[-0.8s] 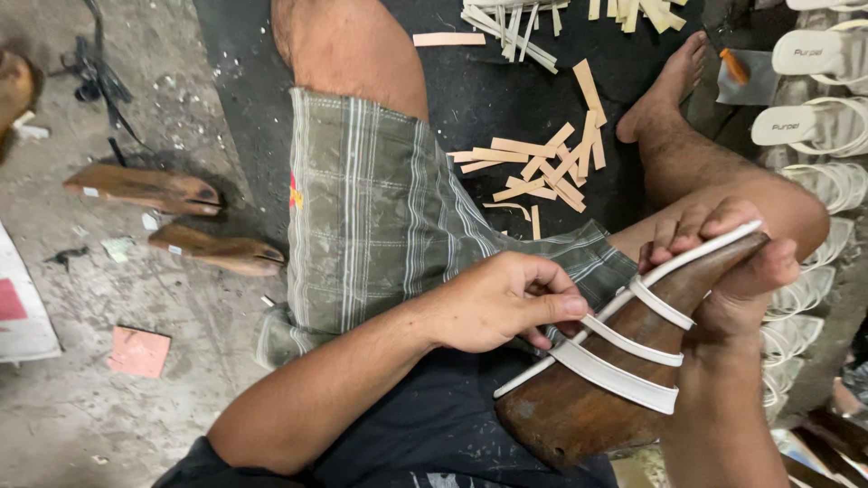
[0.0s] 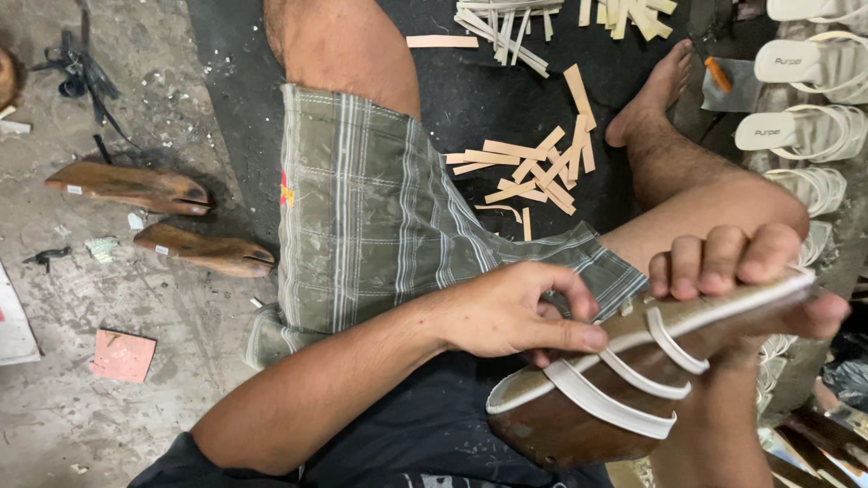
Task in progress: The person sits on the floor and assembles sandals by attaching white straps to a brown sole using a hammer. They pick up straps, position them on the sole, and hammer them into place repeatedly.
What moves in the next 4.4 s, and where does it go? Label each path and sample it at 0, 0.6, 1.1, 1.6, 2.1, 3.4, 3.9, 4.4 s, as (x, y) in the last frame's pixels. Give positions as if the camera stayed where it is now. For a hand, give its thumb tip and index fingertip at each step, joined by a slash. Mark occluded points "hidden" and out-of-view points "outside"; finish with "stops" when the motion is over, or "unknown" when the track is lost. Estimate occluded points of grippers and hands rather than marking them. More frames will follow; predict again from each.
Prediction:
white-strapped sandal on a wooden last: (644, 363) (634, 193) (595, 162) (588, 153) (584, 157) (587, 151) (572, 161) (571, 157)
hammer with a wooden handle: hidden (583, 359) (712, 357) (642, 289) (701, 334) (581, 233) (703, 345) (619, 246)
left hand: (596, 340)/(595, 326) (600, 225)/(593, 138) (527, 123)/(505, 78) (523, 106)/(501, 85) (508, 110)/(491, 85) (518, 103)/(497, 78) (496, 116)/(484, 92) (497, 106)/(480, 86)
right hand: (849, 320)/(757, 285) (569, 387)/(599, 352) (683, 370)/(689, 307) (606, 261)/(584, 278) (647, 324)/(635, 299) (565, 236)/(551, 243) (620, 269)/(592, 255) (608, 264)/(579, 270)

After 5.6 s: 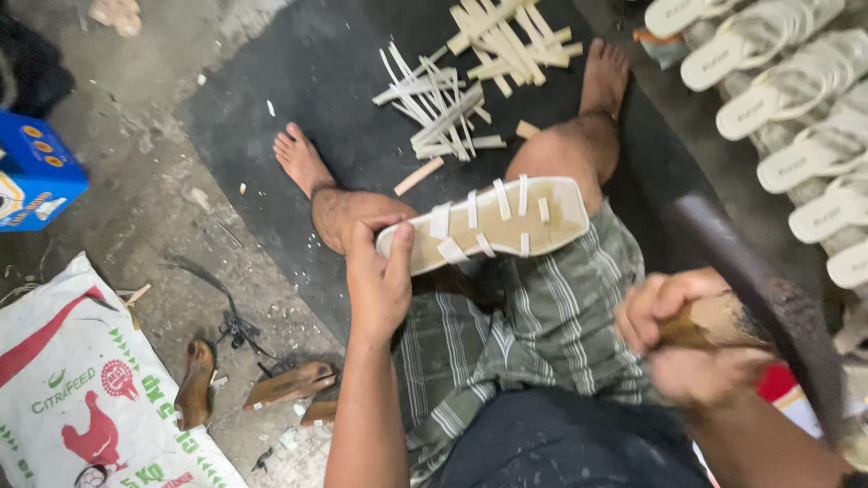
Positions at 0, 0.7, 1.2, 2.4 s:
white-strapped sandal on a wooden last: (484, 225) (447, 247) hidden (448, 262)
hammer with a wooden handle: (730, 320) (626, 371) (634, 347) (634, 347)
left hand: (403, 225)/(393, 221) (361, 269)/(345, 246) unknown
right hand: (680, 309)/(615, 300) (646, 361)/(633, 350) (578, 197)/(584, 190) (679, 219)/(667, 220)

